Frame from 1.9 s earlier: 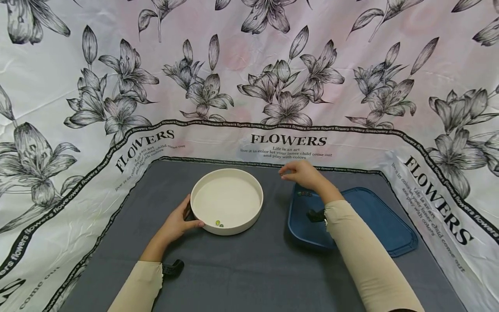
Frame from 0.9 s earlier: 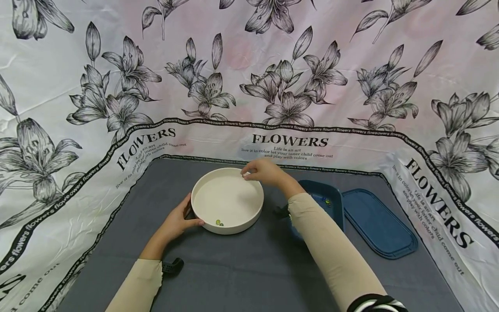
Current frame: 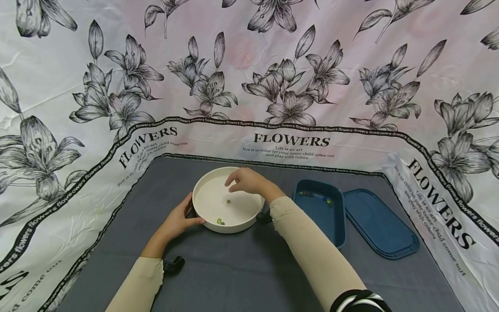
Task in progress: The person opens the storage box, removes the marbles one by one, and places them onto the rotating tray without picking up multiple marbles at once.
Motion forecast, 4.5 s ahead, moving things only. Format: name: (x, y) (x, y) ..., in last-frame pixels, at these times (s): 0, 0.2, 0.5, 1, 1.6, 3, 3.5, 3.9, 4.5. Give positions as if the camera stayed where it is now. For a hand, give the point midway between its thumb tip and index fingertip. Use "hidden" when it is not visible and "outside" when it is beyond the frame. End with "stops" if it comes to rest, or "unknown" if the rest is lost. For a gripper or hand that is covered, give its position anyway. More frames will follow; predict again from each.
pale blue-green glass marble: hidden hidden hidden hidden hidden hidden (306, 198) (304, 194) (300, 185)
right hand: (232, 187) (235, 186) (242, 182) (268, 177) (291, 180) (303, 193) (305, 194) (305, 191) (301, 183)

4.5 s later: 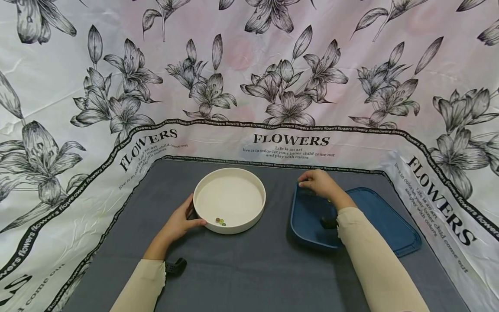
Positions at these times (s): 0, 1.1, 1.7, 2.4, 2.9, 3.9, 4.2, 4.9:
pale blue-green glass marble: (299, 185) (270, 181) (249, 183) (227, 194) (228, 222) stops
right hand: (301, 182) (273, 179) (255, 182) (240, 193) (240, 193) (277, 181) (288, 180) (303, 184)

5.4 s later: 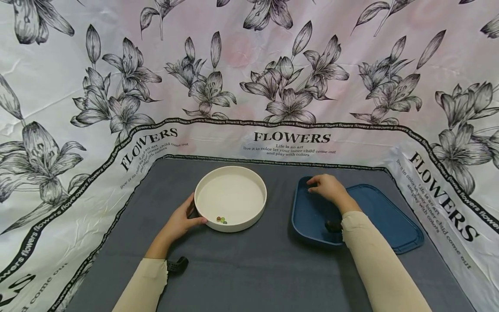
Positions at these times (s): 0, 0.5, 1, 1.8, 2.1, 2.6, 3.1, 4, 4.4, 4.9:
dark amber glass marble: hidden hidden (306, 195) (305, 194) (304, 192) (299, 191) (283, 188) (248, 184) (239, 187) (227, 196)
right hand: (310, 186) (310, 190) (309, 192) (307, 192) (306, 190) (301, 188) (288, 184) (256, 182) (245, 184) (235, 190)

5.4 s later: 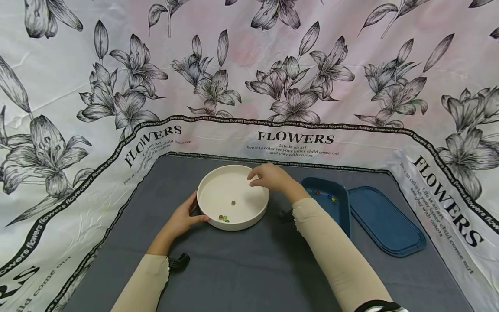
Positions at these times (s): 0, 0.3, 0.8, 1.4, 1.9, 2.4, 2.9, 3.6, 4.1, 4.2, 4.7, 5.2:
grey glass marble: hidden hidden hidden hidden hidden hidden (317, 195) (308, 181) (289, 177) (286, 177) (263, 176) (245, 179)
right hand: (252, 182) (270, 178) (292, 177) (309, 181) (315, 187) (317, 191) (317, 194) (305, 180) (287, 177) (284, 176) (264, 175) (247, 180)

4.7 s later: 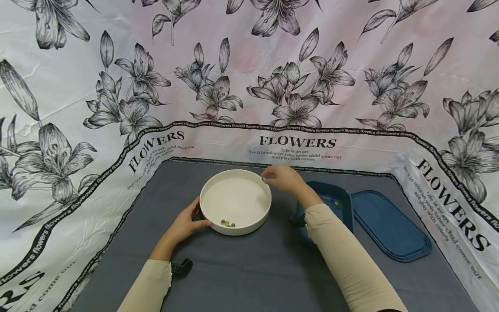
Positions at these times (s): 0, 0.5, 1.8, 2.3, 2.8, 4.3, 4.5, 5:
grey glass marble: (264, 179) (246, 183) (239, 226) stops
red glass marble: hidden hidden hidden hidden hidden (325, 187) (323, 183) (313, 176)
right hand: (266, 179) (249, 184) (287, 179) (310, 181) (323, 189) (325, 185) (323, 181) (313, 175)

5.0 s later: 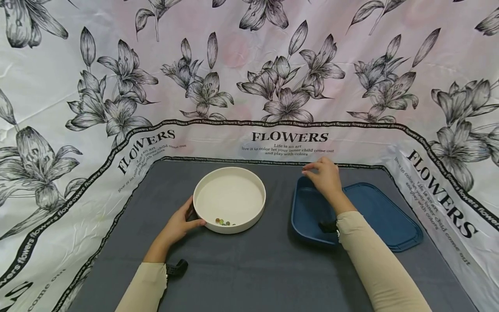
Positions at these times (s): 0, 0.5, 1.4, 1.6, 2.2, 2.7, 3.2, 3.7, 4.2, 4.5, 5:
red glass marble: (303, 172) (286, 174) (258, 179) (251, 180) (231, 194) (209, 212) stops
right hand: (306, 170) (291, 171) (264, 176) (257, 177) (242, 184) (257, 175) (295, 170) (314, 177) (321, 186) (323, 189) (326, 193)

